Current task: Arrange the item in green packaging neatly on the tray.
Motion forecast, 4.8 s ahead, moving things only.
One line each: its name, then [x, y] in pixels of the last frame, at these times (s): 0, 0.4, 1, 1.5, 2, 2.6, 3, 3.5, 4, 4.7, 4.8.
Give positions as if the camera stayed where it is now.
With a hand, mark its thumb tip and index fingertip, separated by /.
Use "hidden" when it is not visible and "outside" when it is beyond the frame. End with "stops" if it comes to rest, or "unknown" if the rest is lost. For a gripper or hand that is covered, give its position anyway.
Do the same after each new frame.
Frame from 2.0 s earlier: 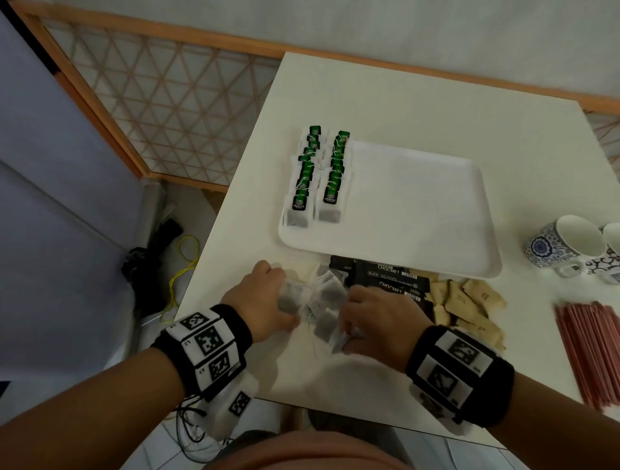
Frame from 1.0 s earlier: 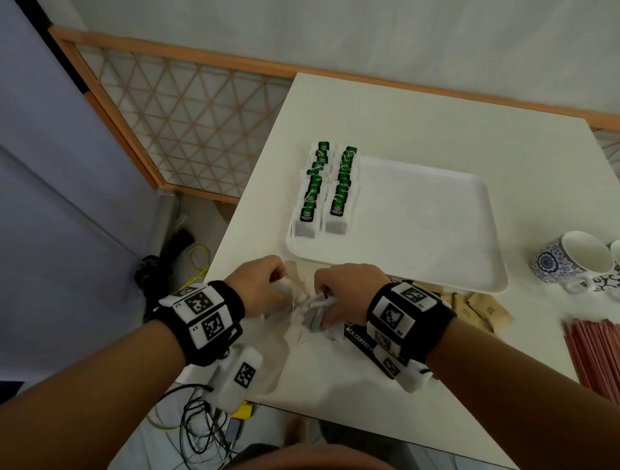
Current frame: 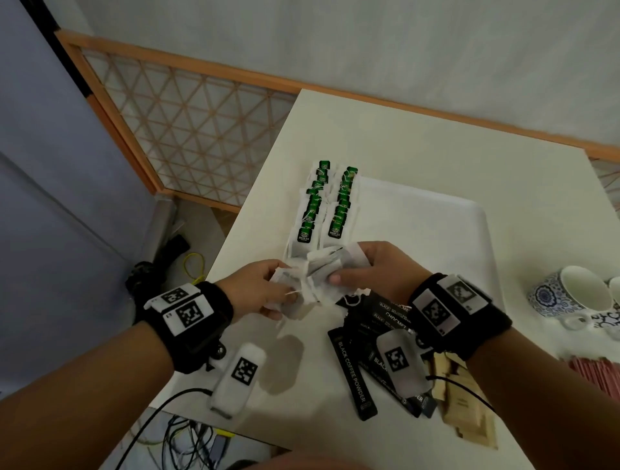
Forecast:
bunch of green-tagged tea bags: [312, 278] [313, 266] [302, 244] [293, 240] [294, 240] [284, 231] [269, 220] [267, 222] [273, 221] [281, 221] [282, 221]
green-tagged tea bag: hidden hidden hidden [333, 217] [314, 215] [323, 237] [312, 261] [305, 264] [302, 267] [331, 246] [329, 243]
left hand: [300, 296]/[301, 279] [316, 240]/[333, 254] [308, 236]/[318, 239] [300, 230]/[306, 233] [317, 224]/[319, 227] [292, 221]/[295, 216] [274, 209]/[278, 205] [272, 212]/[274, 207] [278, 211]/[282, 208] [283, 213]/[286, 209] [285, 212]/[287, 210]
right hand: [330, 279]/[327, 269] [316, 265]/[319, 266] [329, 249]/[333, 249] [339, 212]/[337, 219] [309, 213]/[313, 198] [336, 225]/[333, 227] [323, 252]/[313, 247] [309, 272]/[309, 271] [311, 275]/[314, 278] [346, 235]/[349, 240] [343, 235]/[352, 233]

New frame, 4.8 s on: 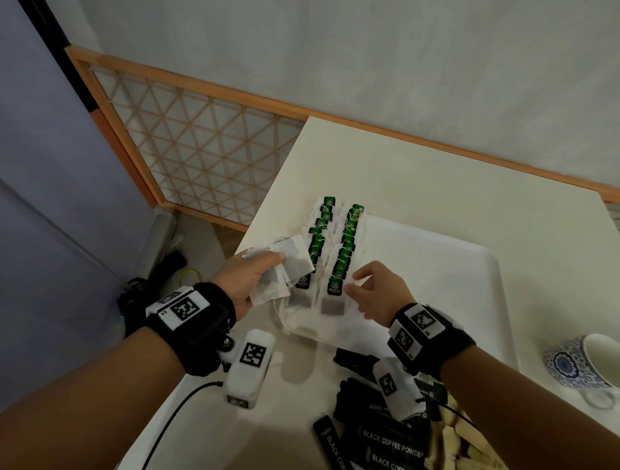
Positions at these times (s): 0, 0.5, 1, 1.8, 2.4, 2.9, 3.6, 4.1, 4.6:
bunch of green-tagged tea bags: [281, 266] [282, 269] [289, 282] [286, 279] [274, 290] [258, 265] [263, 266] [266, 268] [277, 288]
green-tagged tea bag: hidden hidden hidden hidden [313, 269] [300, 305] [301, 294] stops
green-tagged tea bag: hidden hidden hidden hidden [291, 266] [272, 247] [279, 249] [283, 251] [309, 274]
left hand: [285, 258]/[288, 254] [287, 260]/[290, 255] [305, 270]/[309, 263] [293, 243]/[309, 251] [293, 275]/[301, 261] [271, 253]/[276, 238] [279, 257]/[283, 247] [279, 258]/[282, 243] [303, 276]/[304, 266]
right hand: [346, 283]/[356, 280] [329, 300]/[332, 297] [304, 269]/[312, 263] [308, 251]/[298, 246] [300, 276]/[304, 255] [305, 302]/[298, 294] [310, 291]/[313, 282] [295, 300]/[289, 300] [312, 262]/[309, 259]

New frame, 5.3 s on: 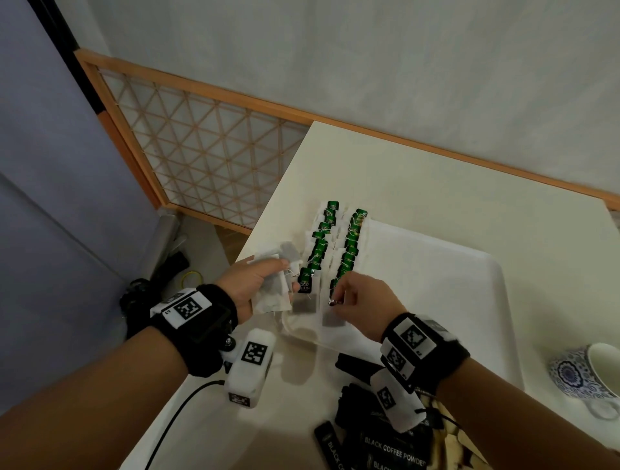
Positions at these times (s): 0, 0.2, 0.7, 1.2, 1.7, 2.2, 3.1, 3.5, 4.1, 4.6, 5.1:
bunch of green-tagged tea bags: [273, 282] [277, 285] [289, 298] [283, 296] [284, 290] [268, 282] [265, 288] [283, 296] [242, 279] [249, 279] [259, 284]
green-tagged tea bag: hidden hidden [312, 265] [331, 259] [321, 267] [329, 276] [305, 282] [318, 278] [305, 308] [304, 309] hidden
green-tagged tea bag: hidden hidden hidden hidden [302, 282] [280, 274] [276, 278] [265, 274] [249, 270] [259, 271] [270, 275]
left hand: [289, 267]/[294, 263] [294, 268]/[297, 267] [312, 280]/[317, 280] [296, 284]/[304, 275] [305, 275]/[310, 262] [282, 270]/[285, 256] [278, 273]/[281, 263] [311, 286]/[309, 267] [258, 267]/[255, 259] [266, 268]/[262, 258] [269, 276]/[276, 262]
right hand: [334, 305]/[336, 299] [328, 317]/[323, 314] [330, 259]/[324, 264] [336, 256]/[336, 247] [326, 271]/[317, 260] [347, 266]/[337, 258] [317, 277]/[311, 278] [332, 268]/[321, 267] [308, 299]/[299, 286] [302, 314]/[295, 313] [296, 305]/[292, 300]

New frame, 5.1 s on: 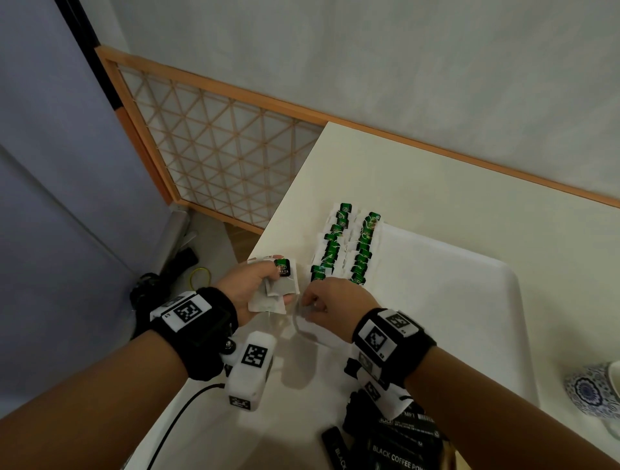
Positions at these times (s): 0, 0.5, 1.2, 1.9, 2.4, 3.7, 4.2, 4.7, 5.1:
bunch of green-tagged tea bags: [270, 285] [291, 295] [281, 286] [304, 284] [276, 271] [306, 286] [295, 291] [300, 296] [261, 271]
green-tagged tea bag: [282, 276] [328, 293] [341, 316] [346, 309] hidden hidden hidden hidden hidden
green-tagged tea bag: hidden hidden hidden hidden hidden hidden [318, 294] [324, 290] [315, 306]
left hand: [280, 277]/[287, 263] [318, 284]/[318, 275] [284, 282]/[297, 266] [311, 286]/[318, 274] [283, 262]/[287, 255] [315, 291]/[317, 270] [309, 291]/[319, 280] [314, 296]/[311, 276] [273, 269]/[267, 255]
right hand: [306, 307]/[302, 302] [332, 281]/[330, 279] [341, 319]/[338, 315] [328, 302]/[320, 269] [321, 299]/[325, 305] [331, 303]/[328, 276] [328, 291]/[322, 292] [339, 290]/[332, 298] [324, 311]/[335, 316]

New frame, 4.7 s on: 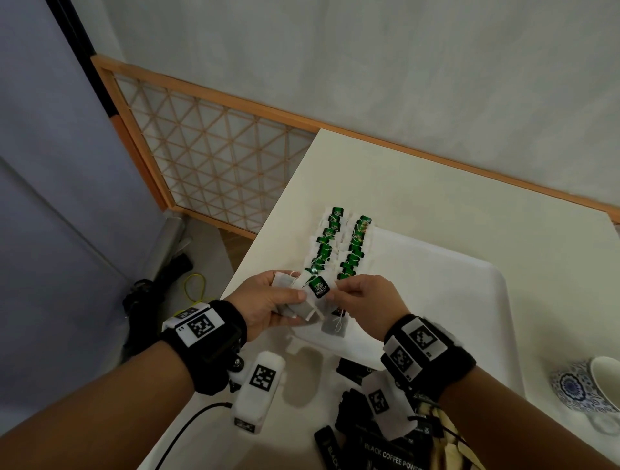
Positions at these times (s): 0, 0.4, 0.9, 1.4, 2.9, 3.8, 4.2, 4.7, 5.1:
bunch of green-tagged tea bags: [293, 298] [255, 273] [271, 272] hidden hidden hidden hidden hidden hidden
green-tagged tea bag: [315, 290] [307, 306] [306, 315] [306, 315] [306, 315] hidden hidden hidden hidden
green-tagged tea bag: hidden [269, 269] [289, 272] [339, 264] [335, 327] stops
green-tagged tea bag: hidden hidden hidden [279, 267] [328, 285] [308, 316] [309, 314] stops
left hand: [306, 297]/[304, 277] [266, 272]/[261, 258] [286, 273]/[279, 255] [288, 260]/[287, 246] [320, 283]/[318, 268] [295, 308]/[298, 294] [297, 296]/[299, 283] [319, 327]/[320, 314] [320, 317]/[320, 307]
right hand: [330, 291]/[323, 298] [316, 312]/[327, 316] [312, 284]/[321, 274] [344, 260]/[340, 263] [327, 285]/[335, 287] [312, 306]/[324, 318] [319, 305]/[320, 326] [335, 334]/[332, 333] [329, 334]/[333, 332]

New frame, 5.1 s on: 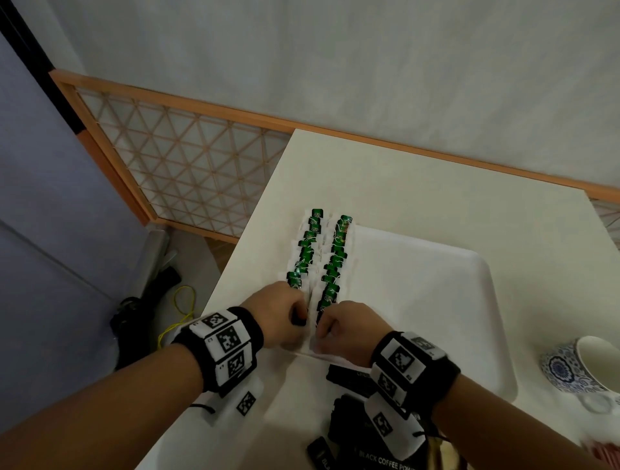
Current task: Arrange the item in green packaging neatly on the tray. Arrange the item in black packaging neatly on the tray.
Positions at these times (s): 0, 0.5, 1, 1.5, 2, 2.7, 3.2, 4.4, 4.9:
bunch of black coffee sachets: [361, 433] [361, 433] [361, 433] [361, 433] [361, 433] [369, 425] [368, 417] [358, 420] [349, 399]
left hand: [305, 325]/[305, 314] [297, 282]/[277, 241] [299, 269]/[284, 229] [307, 243]/[301, 215] [322, 305]/[327, 268] outside outside/[393, 428] [362, 448]/[378, 384] [337, 406]/[353, 381]
right hand: [316, 341]/[319, 339] [349, 291]/[341, 284] [345, 282]/[340, 275] [356, 244]/[357, 225] [398, 300]/[386, 281] outside/[430, 447] outside outside outside/[393, 444]

